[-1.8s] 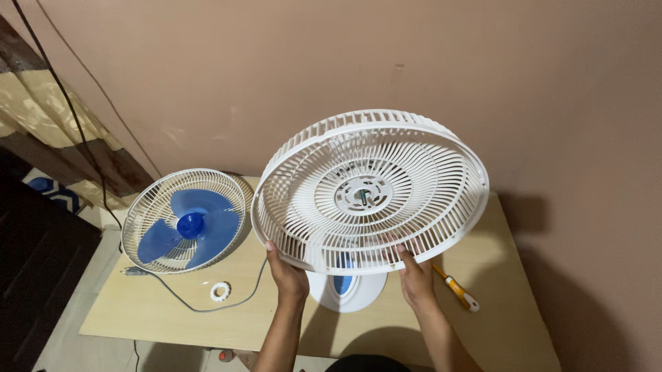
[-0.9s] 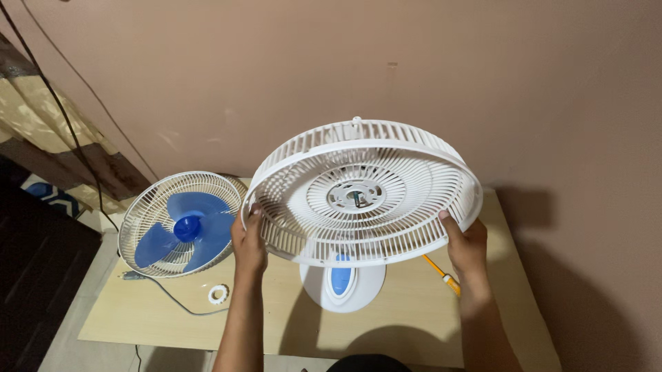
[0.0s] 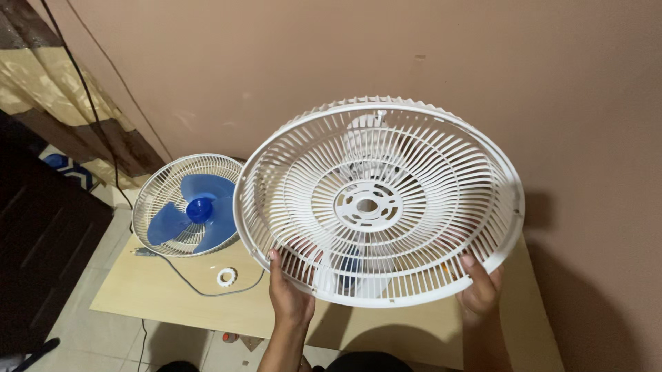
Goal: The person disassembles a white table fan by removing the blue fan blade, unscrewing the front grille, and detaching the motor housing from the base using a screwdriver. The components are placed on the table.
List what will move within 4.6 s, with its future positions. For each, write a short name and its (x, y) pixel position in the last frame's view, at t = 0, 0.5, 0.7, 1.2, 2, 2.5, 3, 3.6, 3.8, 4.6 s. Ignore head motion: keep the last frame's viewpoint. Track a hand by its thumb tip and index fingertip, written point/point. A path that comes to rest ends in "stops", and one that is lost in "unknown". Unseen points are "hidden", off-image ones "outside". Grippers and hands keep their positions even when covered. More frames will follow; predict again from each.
white rear fan grille: (368, 205) (296, 206) (260, 211) (212, 215) (180, 207) (184, 210) (186, 211) (184, 212) (187, 212) (189, 209)
orange and white screwdriver handle: (467, 296) (467, 296) (467, 296) (467, 296) (467, 296) (467, 296) (467, 296) (467, 296) (459, 297) (446, 296)
left hand: (271, 251)/(295, 234) (226, 277)/(262, 254) (204, 292)/(237, 265) (195, 310)/(203, 295) (179, 260)/(156, 263) (183, 257)/(162, 266) (188, 258)/(163, 273) (190, 260)/(161, 273) (199, 260)/(166, 278) (319, 281)/(310, 266)
right hand: (466, 259)/(465, 224) (409, 294)/(406, 245) (371, 299)/(365, 262) (303, 264)/(296, 248) (322, 264)/(320, 264) (357, 268)/(348, 270) (372, 277)/(360, 278) (435, 292)/(426, 287) (455, 294)/(464, 292) (441, 296)/(443, 289)

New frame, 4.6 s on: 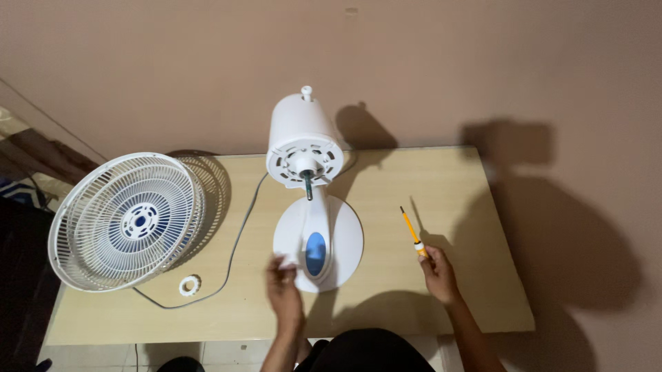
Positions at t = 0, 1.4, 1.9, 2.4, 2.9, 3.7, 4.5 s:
orange and white screwdriver handle: (424, 256) (345, 332) (342, 315) (351, 328) (350, 304) (370, 268) (362, 288)
orange screwdriver shaft: (410, 226) (322, 268) (321, 264) (289, 237) (302, 257) (326, 267) (321, 287)
left hand: (292, 267)/(281, 254) (322, 273)/(346, 276) (323, 266)/(341, 269) (288, 233)/(306, 217) (300, 246)/(308, 231) (314, 272)/(324, 266) (311, 286)/(315, 282)
right hand: (421, 256)/(422, 249) (341, 282)/(325, 287) (338, 289)/(330, 285) (341, 286)/(337, 293) (342, 301)/(335, 293) (368, 276)/(359, 258) (360, 297)/(349, 283)

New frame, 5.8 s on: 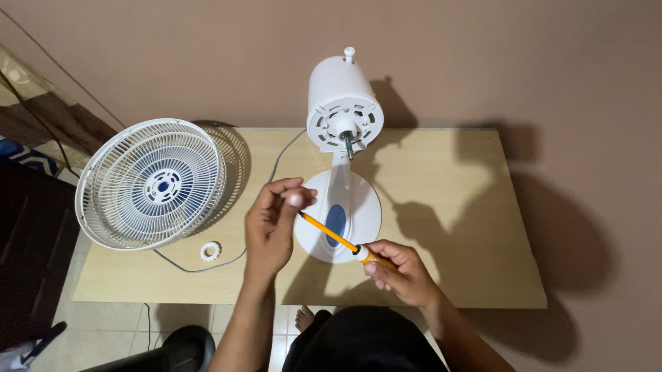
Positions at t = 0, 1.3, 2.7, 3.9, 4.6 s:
white fan stand with motor: (340, 170) (340, 170) (318, 170) (327, 148) (330, 164)
orange and white screwdriver handle: (378, 261) (363, 287) (422, 232) (437, 239) (437, 239)
orange screwdriver shaft: (327, 231) (345, 252) (405, 205) hidden (415, 209)
left hand: (300, 199)/(306, 181) (319, 206)/(336, 218) (332, 140)/(328, 140) (299, 117)/(294, 108) (276, 130)/(280, 124)
right hand: (367, 266)/(359, 255) (358, 278)/(356, 277) (416, 231)/(418, 223) (394, 229)/(393, 218) (388, 244)/(402, 214)

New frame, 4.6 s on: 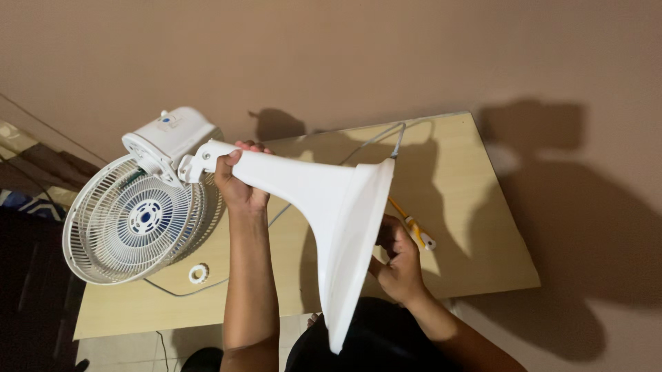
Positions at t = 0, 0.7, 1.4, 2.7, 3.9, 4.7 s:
white fan stand with motor: (290, 181) (296, 187) (304, 215) (295, 216) (299, 197) (283, 208)
left hand: (236, 155)/(240, 149) (248, 164)/(256, 158) (275, 171)/(284, 170) (275, 176)/(288, 174) (284, 177)/(296, 176) (287, 228)/(284, 184)
right hand: (357, 253)/(369, 220) (345, 253)/(367, 213) (330, 251)/(345, 202) (320, 250)/(325, 204) (328, 256)/(323, 218) (325, 257)/(323, 223)

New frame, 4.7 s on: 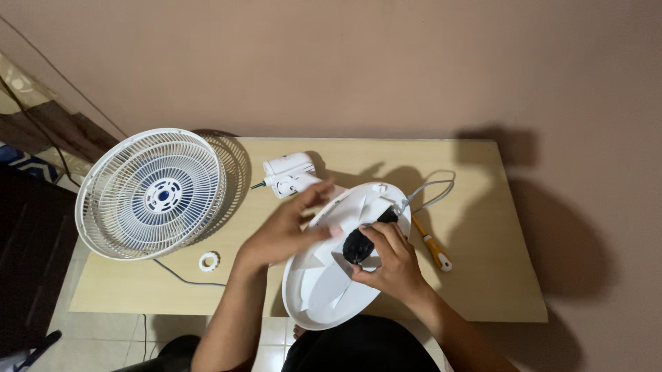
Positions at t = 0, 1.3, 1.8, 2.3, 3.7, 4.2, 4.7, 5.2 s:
white fan stand with motor: (323, 207) (347, 196) (347, 195) (346, 204) stops
left hand: (328, 229)/(327, 182) (343, 229)/(354, 206) (340, 238)/(348, 214) (339, 249)/(348, 223) (337, 252)/(346, 230) (341, 253)/(349, 232) (350, 263)/(358, 240) (348, 269)/(355, 244)
right hand: (356, 262)/(363, 229) (369, 247)/(386, 226) (374, 249)/(394, 227) (369, 240)/(378, 248) (364, 256)/(384, 239) (374, 235)/(376, 243) (374, 238)/(375, 242) (364, 261)/(382, 241)

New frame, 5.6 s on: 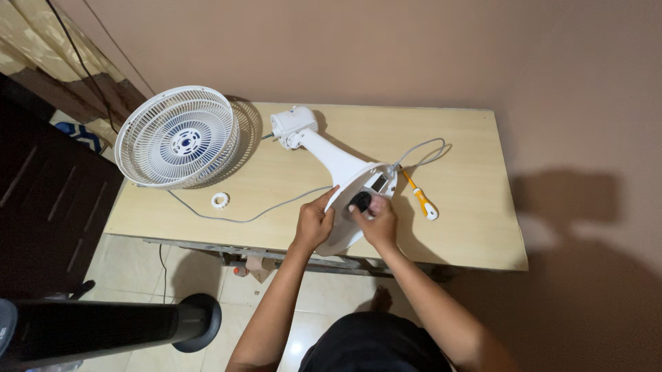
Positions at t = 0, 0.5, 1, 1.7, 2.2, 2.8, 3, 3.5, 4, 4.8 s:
right hand: (351, 207)/(370, 198) (352, 216)/(371, 199) (358, 200)/(358, 209) (350, 208)/(369, 195) (356, 199)/(361, 206) (360, 198)/(362, 212) (357, 197)/(358, 208) (352, 217)/(368, 191) (349, 207)/(358, 202) (351, 208)/(362, 201)

